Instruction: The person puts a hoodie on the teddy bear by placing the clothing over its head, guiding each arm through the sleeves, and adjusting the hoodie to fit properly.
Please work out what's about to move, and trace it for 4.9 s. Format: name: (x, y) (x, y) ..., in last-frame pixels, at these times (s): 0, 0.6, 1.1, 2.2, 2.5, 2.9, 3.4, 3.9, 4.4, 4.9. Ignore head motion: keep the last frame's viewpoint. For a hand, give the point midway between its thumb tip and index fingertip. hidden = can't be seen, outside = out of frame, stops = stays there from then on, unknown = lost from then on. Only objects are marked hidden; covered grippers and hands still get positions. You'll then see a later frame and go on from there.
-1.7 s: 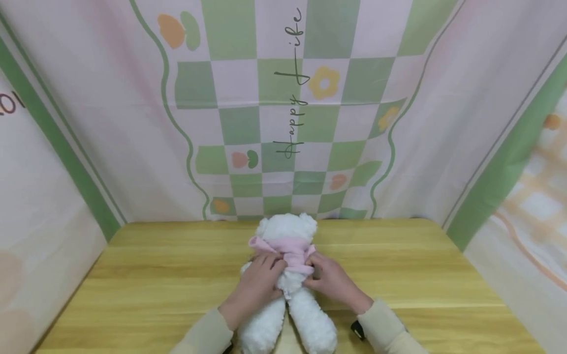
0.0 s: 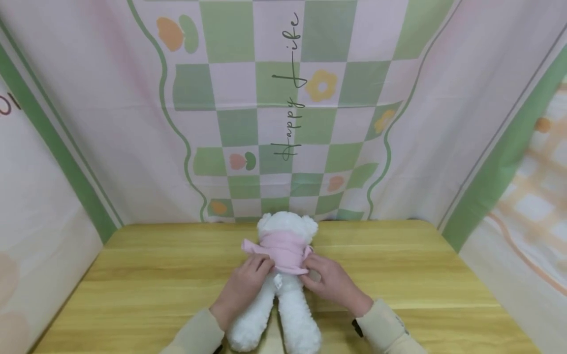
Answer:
left hand: (284, 265) (286, 260) (294, 265) (272, 265) (278, 271) (280, 277) (279, 270) (274, 272) (296, 271) (297, 264)
right hand: (313, 274) (311, 260) (310, 264) (313, 266) (308, 278) (308, 279) (309, 265) (311, 268) stops

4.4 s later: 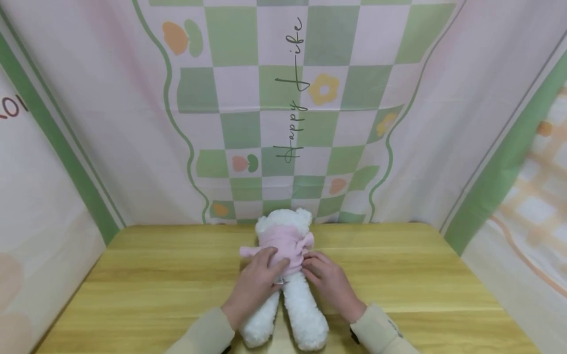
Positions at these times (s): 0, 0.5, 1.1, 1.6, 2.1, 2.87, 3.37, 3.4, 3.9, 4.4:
left hand: (298, 273) (299, 267) (299, 269) (292, 268) (289, 263) (283, 255) (294, 234) (294, 234) (291, 239) (293, 254)
right hand: (314, 270) (314, 274) (317, 272) (308, 263) (313, 259) (309, 267) (311, 233) (311, 235) (310, 237) (315, 247)

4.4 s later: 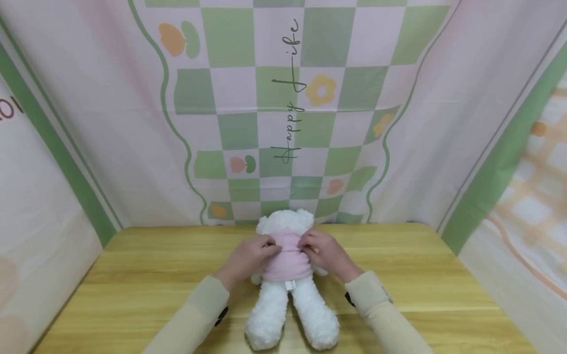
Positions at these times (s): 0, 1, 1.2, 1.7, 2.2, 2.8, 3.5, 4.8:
white teddy bear: (288, 276) (288, 275) (288, 273) (286, 274) (290, 274) (298, 274) (286, 276) (272, 275)
pink hoodie: (287, 257) (289, 253) (286, 252) (284, 250) (280, 247) (280, 255) (266, 256) (280, 241)
left hand: (291, 254) (299, 270) (295, 268) (288, 266) (282, 265) (283, 277) (266, 269) (269, 241)
right hand: (313, 248) (324, 266) (323, 265) (328, 259) (326, 246) (318, 239) (298, 246) (294, 265)

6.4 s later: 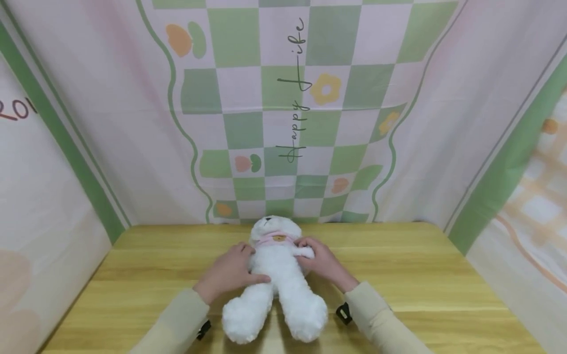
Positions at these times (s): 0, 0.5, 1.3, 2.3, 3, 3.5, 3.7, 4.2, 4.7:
white teddy bear: (276, 270) (281, 274) (283, 275) (286, 278) (284, 275) (285, 275) (284, 274) (288, 275) (291, 274)
pink hoodie: (276, 240) (279, 242) (286, 255) (286, 255) (282, 252) (285, 252) (284, 251) (286, 250) (290, 251)
left hand: (275, 262) (288, 262) (293, 269) (294, 271) (287, 258) (289, 255) (288, 254) (294, 260) (301, 262)
right hand: (308, 254) (302, 254) (304, 270) (310, 259) (308, 256) (307, 256) (308, 259) (309, 256) (314, 255)

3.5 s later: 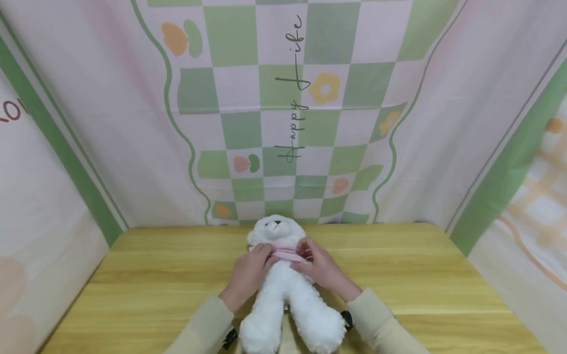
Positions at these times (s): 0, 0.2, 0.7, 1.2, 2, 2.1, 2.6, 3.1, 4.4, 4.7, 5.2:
left hand: (288, 257) (287, 256) (293, 262) (300, 264) (301, 271) (301, 270) (296, 273) (295, 272) (278, 260) (277, 267) (274, 273)
right hand: (306, 258) (308, 260) (308, 258) (314, 257) (309, 265) (308, 268) (318, 280) (314, 273) (311, 269) stops

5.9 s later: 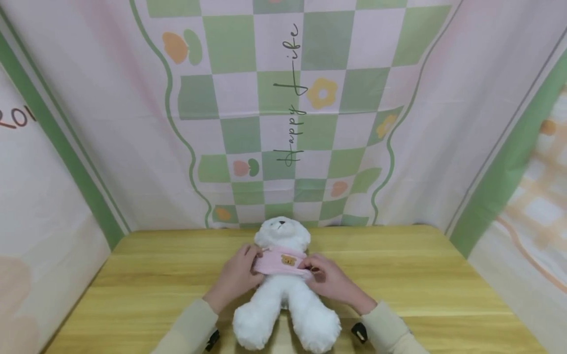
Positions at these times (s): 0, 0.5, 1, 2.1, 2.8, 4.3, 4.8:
left hand: (275, 267) (277, 261) (274, 259) (285, 257) (302, 275) (305, 274) (306, 279)
right hand: (314, 274) (320, 271) (326, 268) (314, 266) (312, 265) (320, 275) (324, 272)

